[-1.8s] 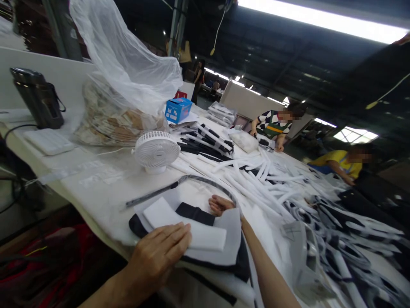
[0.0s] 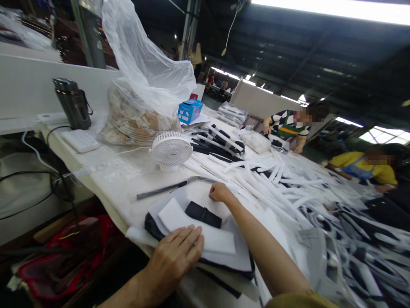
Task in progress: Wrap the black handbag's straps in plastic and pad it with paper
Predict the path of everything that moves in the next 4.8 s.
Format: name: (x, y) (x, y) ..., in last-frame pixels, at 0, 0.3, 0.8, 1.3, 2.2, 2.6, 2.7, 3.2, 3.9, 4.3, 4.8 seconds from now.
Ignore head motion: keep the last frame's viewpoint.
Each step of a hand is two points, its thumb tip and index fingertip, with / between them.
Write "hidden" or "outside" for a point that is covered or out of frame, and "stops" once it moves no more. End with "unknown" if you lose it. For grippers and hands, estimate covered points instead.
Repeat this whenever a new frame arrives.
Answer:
black handbag with white padding: (200, 231) (191, 233) (191, 235) (187, 240) (191, 244) (190, 238) stops
translucent plastic strip: (210, 197) (223, 205) (221, 224) (221, 237) (223, 234) (223, 234) (223, 234) (223, 234) (217, 228) stops
long white foam strip: (142, 237) (142, 237) (142, 237) (142, 237) (142, 237) (158, 294) (145, 307) (296, 290) (300, 294) stops
left hand: (193, 250)/(205, 240) (186, 253)/(198, 241) (189, 256)/(199, 244) (205, 270)/(196, 261) (211, 247)/(221, 244) (211, 246)/(220, 243) (210, 244)/(221, 240) (213, 244)/(217, 240) (210, 241)/(217, 235) (208, 237)/(217, 219) (210, 235)/(214, 214)
right hand: (208, 191)/(211, 192) (224, 195)/(225, 195) (226, 223)/(226, 226) (222, 269)/(220, 254) outside outside/(158, 278) outside/(142, 305) outside (225, 224)/(220, 224) (226, 231)/(219, 211) (226, 222)/(219, 218)

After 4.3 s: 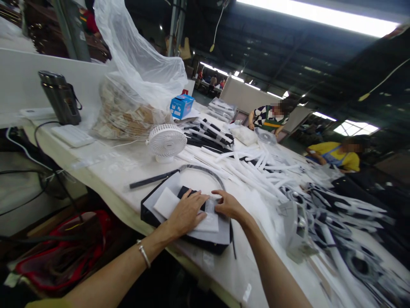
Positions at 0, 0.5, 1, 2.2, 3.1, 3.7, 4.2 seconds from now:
translucent plastic strip: (211, 204) (213, 205) (212, 206) (211, 218) (214, 223) (216, 224) (215, 220)
long white foam strip: (275, 240) (275, 240) (275, 240) (275, 240) (282, 291) (183, 248) (157, 223)
left hand: (204, 212)/(211, 198) (205, 211)/(208, 194) (204, 210)/(208, 195) (207, 228)/(216, 225) (200, 245)/(216, 233) (203, 236)/(217, 228) (202, 233)/(215, 232)
right hand: (219, 208)/(212, 193) (219, 201)/(213, 199) (219, 202)/(216, 202) (211, 237)/(204, 225) (267, 257)/(268, 253) (188, 243)/(191, 249) (190, 237)/(189, 237)

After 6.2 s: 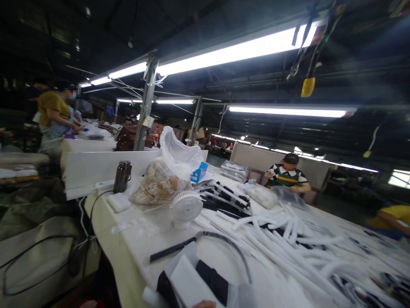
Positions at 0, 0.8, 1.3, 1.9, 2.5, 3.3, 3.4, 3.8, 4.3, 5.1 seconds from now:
black handbag with white padding: hidden (202, 292) (206, 295) (208, 302) (205, 294) stops
translucent plastic strip: hidden (235, 304) (233, 306) outside outside outside outside outside outside outside

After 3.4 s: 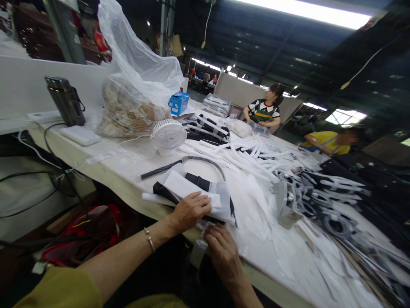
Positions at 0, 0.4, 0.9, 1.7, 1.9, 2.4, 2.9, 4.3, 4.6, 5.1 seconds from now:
translucent plastic strip: (200, 248) (204, 245) (218, 223) (216, 201) (218, 198) (217, 202) (218, 203) (219, 203) (218, 207) (217, 207)
left hand: (207, 210)/(211, 209) (208, 212)/(213, 209) (208, 210)/(211, 211) (209, 204)/(208, 210) (209, 204)/(209, 210) (209, 204)/(208, 210) (210, 203)/(210, 207) (208, 202)/(208, 207) (211, 206)/(208, 207) (209, 218)/(209, 210)
right hand: (213, 241)/(204, 239) (216, 236)/(204, 235) (218, 210)/(208, 209) (220, 193)/(218, 197) (216, 197)/(217, 199) (218, 198)/(217, 197) (222, 199)/(218, 197) (222, 209)/(216, 194) (217, 202)/(212, 204) (219, 205)/(212, 203)

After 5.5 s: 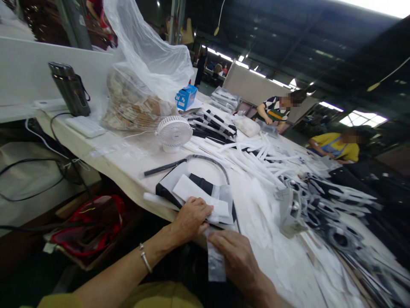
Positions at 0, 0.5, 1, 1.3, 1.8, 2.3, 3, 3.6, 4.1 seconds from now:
translucent plastic strip: (216, 257) (217, 205) (204, 252) (203, 257) (205, 257) (206, 257) (206, 264) (206, 261) (219, 229)
left hand: (207, 221)/(214, 212) (208, 221)/(209, 218) (207, 218)/(215, 211) (207, 217)/(213, 212) (207, 216)/(215, 212) (208, 215)/(213, 218) stops
right hand: (220, 242)/(207, 243) (217, 203)/(212, 204) (222, 234)/(219, 231) (216, 219)/(209, 216) (214, 222)/(210, 224) (215, 222)/(214, 226) (222, 246)/(214, 242) (209, 250)/(198, 250) (220, 219)/(210, 215)

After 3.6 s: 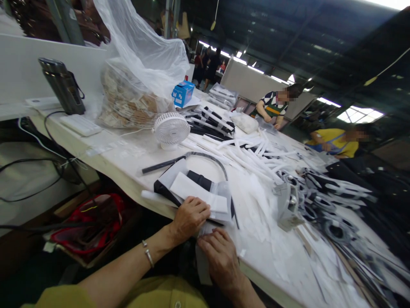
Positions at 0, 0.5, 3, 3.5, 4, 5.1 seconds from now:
translucent plastic strip: (204, 255) (216, 224) (213, 194) (212, 192) (213, 195) (210, 196)
left hand: (207, 214)/(209, 214) (208, 220)/(209, 213) (214, 214)/(212, 207) stops
right hand: (207, 244)/(196, 245) (218, 214)/(207, 211) unknown

